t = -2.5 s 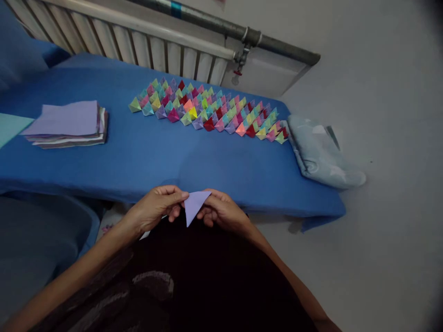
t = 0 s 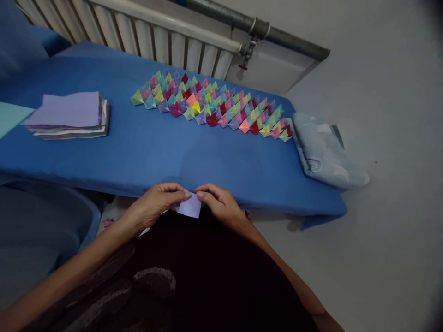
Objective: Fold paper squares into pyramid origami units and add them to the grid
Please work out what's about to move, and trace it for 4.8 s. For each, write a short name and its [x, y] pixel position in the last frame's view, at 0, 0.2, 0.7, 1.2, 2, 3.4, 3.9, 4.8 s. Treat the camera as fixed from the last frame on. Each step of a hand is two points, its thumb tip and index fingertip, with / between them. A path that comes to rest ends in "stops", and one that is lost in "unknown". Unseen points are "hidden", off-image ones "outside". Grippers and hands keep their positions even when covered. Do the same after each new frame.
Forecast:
folded lavender origami paper: [190, 205] [191, 205] [197, 194] [196, 199] [194, 192] [190, 187] [195, 190] [205, 182]
left hand: [194, 194]/[188, 197] [196, 195]/[193, 194] [195, 196]/[191, 192] [196, 195]/[191, 198] [195, 183]/[191, 190] [192, 175]/[184, 183] [197, 178]/[188, 185] [212, 171]/[205, 174]
right hand: [197, 194]/[193, 196] [192, 197]/[195, 202] [202, 188]/[205, 194] [198, 190]/[201, 198] [187, 199]/[191, 200] [191, 192]/[195, 198] [191, 193]/[195, 200] [211, 176]/[212, 172]

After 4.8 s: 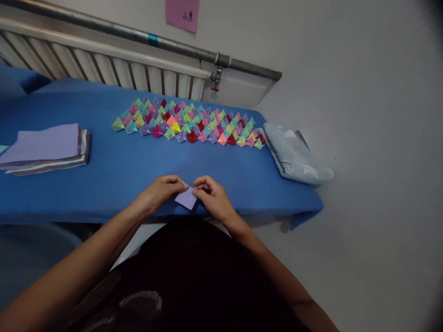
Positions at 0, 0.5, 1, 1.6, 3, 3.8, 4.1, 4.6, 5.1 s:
left hand: [192, 186]/[186, 189] [189, 186]/[186, 190] [186, 185]/[184, 188] [178, 194]/[187, 196] [184, 200]/[184, 197] [182, 196]/[184, 198] [182, 196]/[182, 197] [182, 191]/[179, 194] [181, 189]/[180, 191]
right hand: [192, 190]/[194, 186] [194, 192]/[190, 194] [189, 196]/[185, 195] [189, 196]/[187, 197] [194, 199]/[189, 199] [195, 197]/[189, 198] [194, 196]/[190, 197] [195, 193]/[191, 193] [194, 193]/[188, 193]

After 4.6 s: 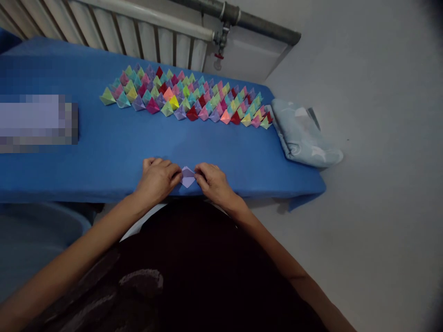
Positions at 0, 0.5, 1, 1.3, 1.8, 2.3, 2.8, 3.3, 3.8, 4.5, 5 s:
folded lavender origami paper: [188, 176] [187, 176] [187, 177] [186, 176] [189, 177] [185, 179] [195, 166] [191, 174] [191, 180] stops
left hand: [181, 172]/[179, 175] [181, 170]/[180, 172] [177, 178]/[190, 176] [168, 181]/[185, 177] [187, 169]/[189, 170] [179, 174]/[180, 173] [191, 170]/[183, 168] [185, 170]/[186, 173] [184, 181]/[191, 177] stops
right hand: [195, 174]/[191, 174] [195, 174]/[188, 174] [193, 174]/[189, 174] [194, 173]/[190, 176] [199, 172]/[195, 176] [205, 169]/[201, 168] [193, 170]/[195, 174] [196, 174]/[191, 174] [193, 191]/[190, 178] [199, 186]/[192, 183] [195, 186]/[192, 185]

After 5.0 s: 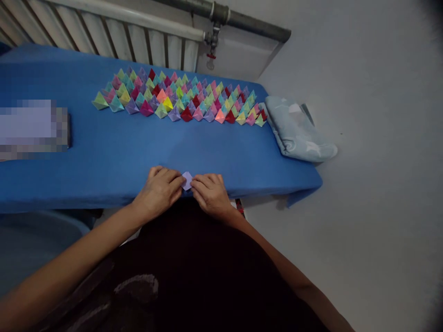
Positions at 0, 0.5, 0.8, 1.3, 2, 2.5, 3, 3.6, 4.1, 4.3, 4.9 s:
left hand: [180, 185]/[186, 181] [180, 183]/[187, 180] [179, 185]/[189, 180] [181, 181]/[183, 182] [180, 174]/[177, 180] [181, 174]/[175, 179] [176, 183]/[188, 183] [174, 186]/[187, 182] [167, 188]/[180, 182] [167, 189]/[179, 183] [174, 187]/[185, 182]
right hand: [191, 187]/[188, 186] [191, 188]/[187, 186] [193, 186]/[190, 185] [194, 181]/[192, 183] [195, 178]/[195, 183] [195, 177]/[196, 183] [194, 177]/[197, 183] [192, 189]/[185, 181] [188, 192]/[184, 181] stops

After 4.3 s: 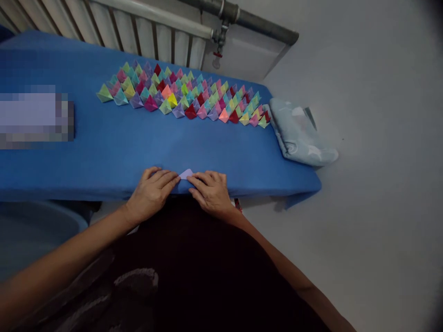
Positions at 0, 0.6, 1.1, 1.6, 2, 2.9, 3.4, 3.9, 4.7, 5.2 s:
folded lavender origami paper: [187, 174] [188, 174] [189, 175] [193, 177] [192, 171] [193, 164] [195, 165] [194, 167] [197, 167] [199, 175]
left hand: [170, 185]/[182, 180] [177, 184]/[188, 179] [181, 185]/[188, 180] [190, 176]/[189, 176] [186, 173]/[188, 175] [187, 164]/[190, 162] [191, 166]/[194, 161] [192, 165]/[190, 161] [199, 176]/[193, 172] [198, 180]/[191, 183]
right hand: [190, 189]/[186, 178] [190, 188]/[185, 178] [198, 191]/[194, 179] [204, 185]/[203, 171] [204, 184]/[202, 173] [196, 166]/[193, 160] [199, 166]/[194, 160] [202, 168]/[194, 165] [198, 167]/[201, 175] [198, 168]/[199, 173]

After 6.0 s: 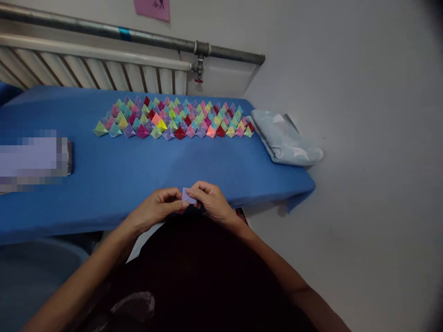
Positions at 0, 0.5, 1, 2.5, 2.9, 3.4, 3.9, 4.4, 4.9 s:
left hand: [189, 202]/[181, 208] [190, 202]/[184, 207] [186, 199]/[182, 203] [182, 193]/[186, 197] [185, 198]/[185, 197] [184, 198]/[184, 196] [184, 195]/[185, 196] [184, 192]/[182, 195] [181, 189]/[180, 194]
right hand: [185, 189]/[193, 199] [184, 189]/[193, 198] [184, 191]/[191, 200] [192, 195]/[184, 192] [191, 198]/[186, 194] [188, 199]/[186, 198] [191, 197]/[187, 195] [191, 190]/[191, 194] [189, 186]/[192, 193]

